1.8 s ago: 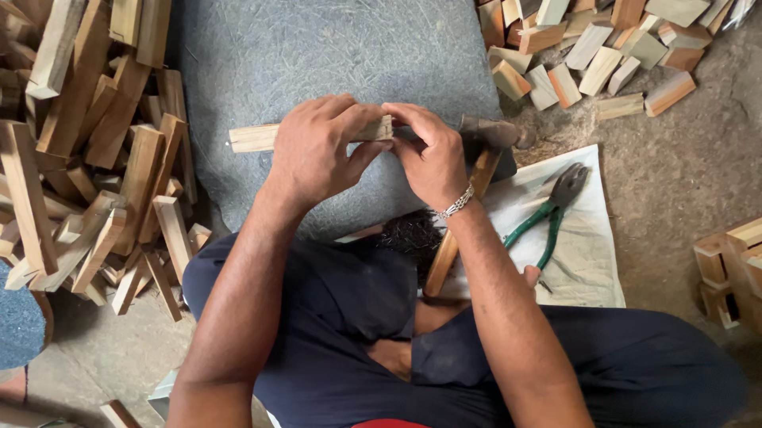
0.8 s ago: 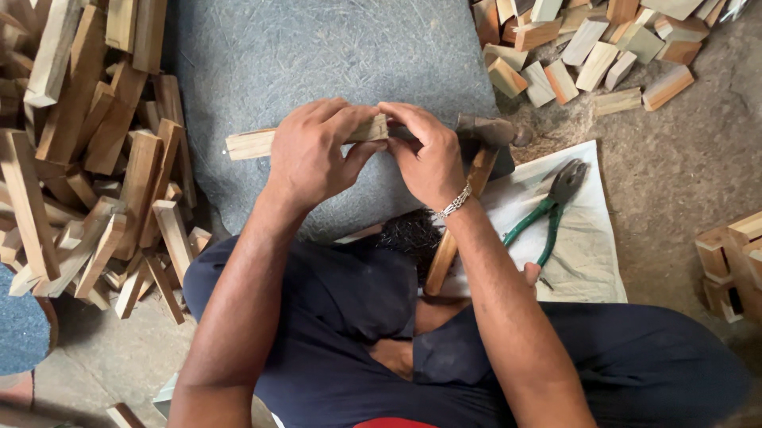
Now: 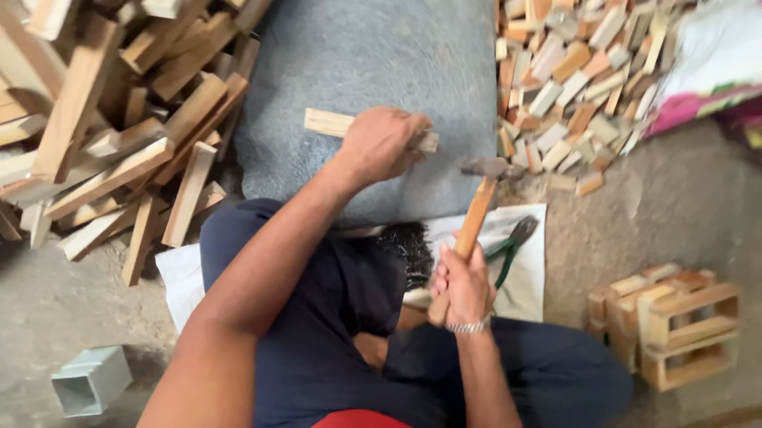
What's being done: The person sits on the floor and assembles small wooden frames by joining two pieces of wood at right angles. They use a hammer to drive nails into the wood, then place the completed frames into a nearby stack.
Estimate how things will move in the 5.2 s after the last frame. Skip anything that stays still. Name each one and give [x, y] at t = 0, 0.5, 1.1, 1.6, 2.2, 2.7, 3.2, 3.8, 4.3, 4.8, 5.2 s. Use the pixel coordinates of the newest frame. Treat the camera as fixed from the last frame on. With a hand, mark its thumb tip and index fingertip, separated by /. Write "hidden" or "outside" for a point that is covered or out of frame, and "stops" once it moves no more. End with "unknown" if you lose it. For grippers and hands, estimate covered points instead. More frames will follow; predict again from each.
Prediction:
hammer with wooden handle: [474, 222] [632, 318] [468, 216] [464, 216] [464, 216] [464, 216] [433, 214] [431, 211] stops
rectangular wooden frame: [370, 131] [366, 136] [368, 136] [377, 130] [372, 119] [380, 113] [371, 121] stops
left hand: [423, 158]/[427, 130] [414, 145]/[421, 65] [431, 150]/[431, 85] [362, 98]/[324, 78] [422, 157]/[429, 121] [420, 153]/[434, 121] [422, 153]/[430, 129] stops
right hand: [449, 253]/[454, 243] [480, 246]/[484, 231] [442, 250]/[447, 243] [424, 202]/[462, 167] [424, 153]/[431, 125] [450, 192]/[486, 173] [416, 230]/[422, 212] [408, 225]/[417, 207] [406, 226]/[412, 207] [407, 225]/[414, 206] [413, 225]/[421, 207]

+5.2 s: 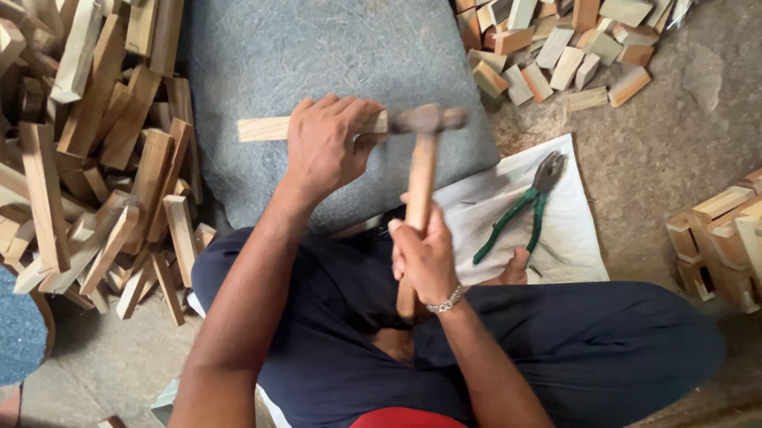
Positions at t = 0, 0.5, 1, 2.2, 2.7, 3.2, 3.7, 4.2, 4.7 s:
hammer with wooden handle: [420, 193] [422, 190] [449, 177] [501, 170] [462, 201] [477, 209] stops
rectangular wooden frame: [312, 126] [312, 124] [310, 123] [299, 129] [309, 201] [449, 239] outside outside outside
left hand: [381, 137]/[378, 110] [380, 136]/[379, 109] [383, 129]/[369, 98] [364, 104]/[355, 84] [341, 187]/[304, 159] [384, 226]/[371, 198] [415, 190]/[411, 176] [427, 174]/[418, 161] outside
right hand: [399, 220]/[409, 195] [395, 222]/[404, 196] [422, 219]/[437, 203] [453, 209]/[477, 190] [451, 219]/[486, 193] [446, 269]/[461, 272] outside outside [498, 229]/[530, 194]

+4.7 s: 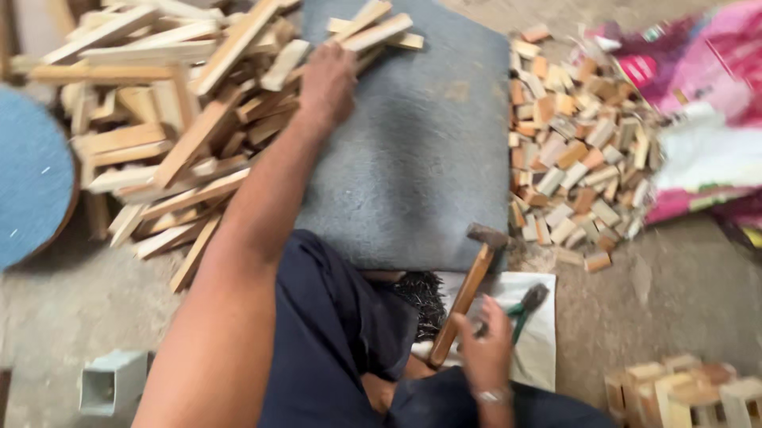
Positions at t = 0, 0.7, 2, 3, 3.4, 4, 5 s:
pale wooden slat with orange edge: [376, 33] [357, 47] [469, 275] [476, 271] [447, 206] [444, 199] [384, 188]
yellow wooden slat: [361, 21] [343, 31] [362, 118] stops
small orange wooden block: hidden hidden hidden hidden hidden [602, 213] [432, 210]
left hand: [344, 80]/[346, 62] [335, 66]/[330, 54] [412, 282]/[431, 283] [457, 287]/[465, 248] [448, 228]/[445, 209] [448, 208]/[451, 191] [422, 206]/[431, 193]
right hand: [460, 320]/[489, 300] [455, 317]/[483, 297] [488, 305]/[487, 276] [448, 283]/[459, 266] [563, 214]/[563, 211] [611, 225]/[626, 204] [434, 217]/[440, 198]

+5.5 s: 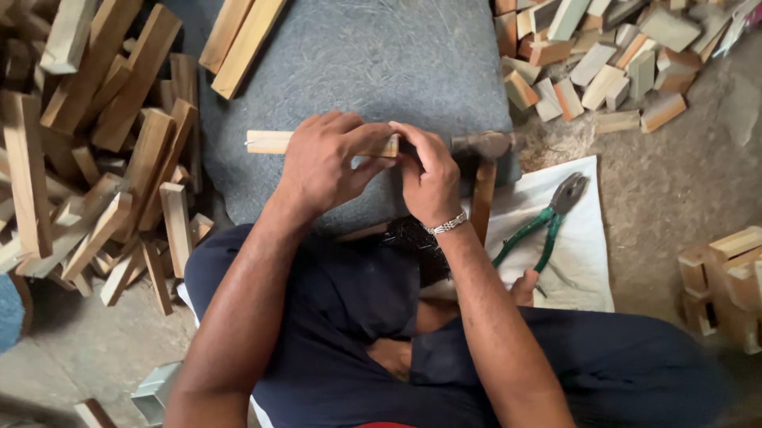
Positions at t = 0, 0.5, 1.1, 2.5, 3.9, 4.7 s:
hammer with wooden handle: [481, 208] [481, 208] [481, 208] [531, 203] [482, 214] [482, 214]
pale wooden slat with orange edge: [321, 144] [327, 146] [326, 146] [343, 121] [385, 191] [365, 143]
small orange wooden block: [393, 150] [395, 149] [394, 150] [400, 138] [342, 135] hidden
left hand: [390, 161]/[389, 132] [390, 161]/[389, 132] [387, 161]/[389, 132] [396, 136]/[373, 71] [372, 197]/[286, 143] [367, 166]/[354, 132]
right hand: [407, 153]/[398, 122] [406, 155]/[400, 124] [408, 157]/[399, 125] [459, 235]/[475, 222] [417, 217]/[418, 198] [691, 103]/[713, 85]

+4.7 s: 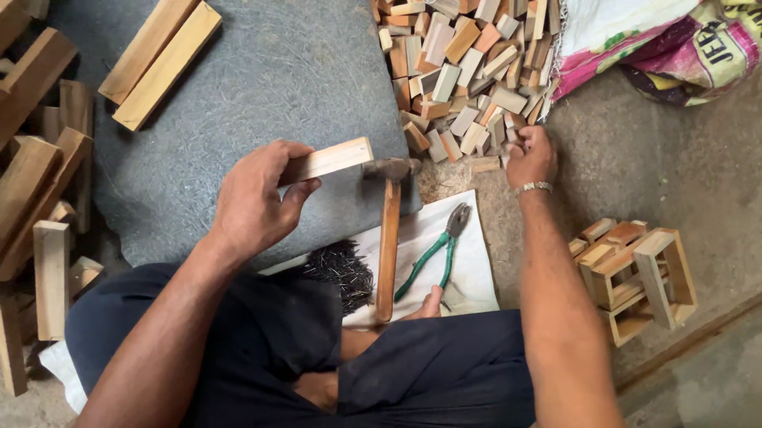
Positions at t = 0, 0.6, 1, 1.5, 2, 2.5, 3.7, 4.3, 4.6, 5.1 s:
hammer with wooden handle: [389, 234] [389, 234] [389, 234] [389, 234] [389, 234] [389, 234] [401, 215] [682, 370] [392, 208] [413, 222]
pale wooden slat with orange edge: [316, 163] [315, 179] [289, 195] [279, 191] [294, 185] [303, 184] [276, 181] [280, 169] [269, 170] [284, 201]
small orange wooden block: hidden hidden [223, 204] hidden hidden hidden hidden [226, 173] [215, 173] [362, 177]
small pale wooden block: [514, 128] [428, 186] [359, 191] [345, 186] [345, 182] [348, 183] [339, 180] [333, 180] [321, 181] [223, 227]
left hand: [316, 183]/[306, 153] [338, 190]/[323, 161] [318, 204]/[303, 189] [334, 201]/[334, 174] [338, 196]/[333, 173] [337, 198]/[335, 172] [337, 190]/[324, 120] [340, 174]/[316, 92] [333, 170]/[301, 87] [343, 206]/[332, 172]
right hand: [514, 149]/[523, 138] [435, 190]/[449, 173] [354, 194]/[357, 173] [339, 196]/[344, 165] [337, 192]/[335, 166] [338, 191]/[334, 168] [381, 250]/[382, 244] [578, 352]/[577, 333] [379, 267]/[391, 252] [391, 264]/[397, 250]

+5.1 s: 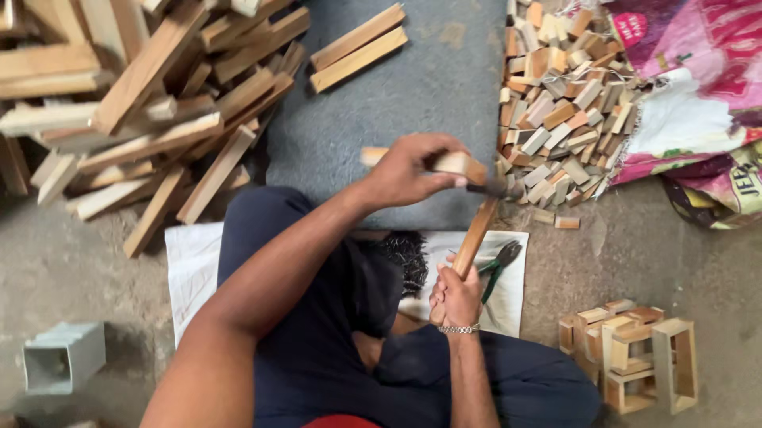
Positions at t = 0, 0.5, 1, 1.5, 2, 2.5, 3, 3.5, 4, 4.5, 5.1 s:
hammer with wooden handle: [473, 238] [470, 246] [469, 248] [464, 249] [447, 251] stops
pale wooden slat with orange edge: [417, 159] [443, 163] [434, 165] [434, 165] [434, 165] [434, 165] [415, 162] [403, 148] [390, 131] [389, 138] [391, 138]
yellow wooden slat: [358, 59] [358, 59] [377, 53] [391, 74] [398, 100] [419, 143] [412, 151] [393, 131] [394, 140] stops
small pale wooden block: [373, 156] [396, 145] [394, 151] [394, 151] hidden hidden hidden hidden hidden hidden hidden
left hand: [456, 183]/[458, 155] [389, 148]/[389, 144] [362, 80]/[357, 62] [378, 98]/[389, 99] [381, 124]/[419, 105] [394, 139]/[420, 128] [399, 151]/[418, 141] [426, 165]/[442, 144] [431, 169]/[445, 148] stops
right hand: [441, 265]/[448, 257] [430, 260]/[436, 262] [423, 262]/[429, 264] [426, 259]/[436, 257] [467, 193]/[507, 166] [461, 187]/[493, 160] [445, 180]/[464, 160] [429, 171]/[446, 148] [422, 177]/[437, 150] [416, 178]/[431, 154] [416, 177]/[431, 152]

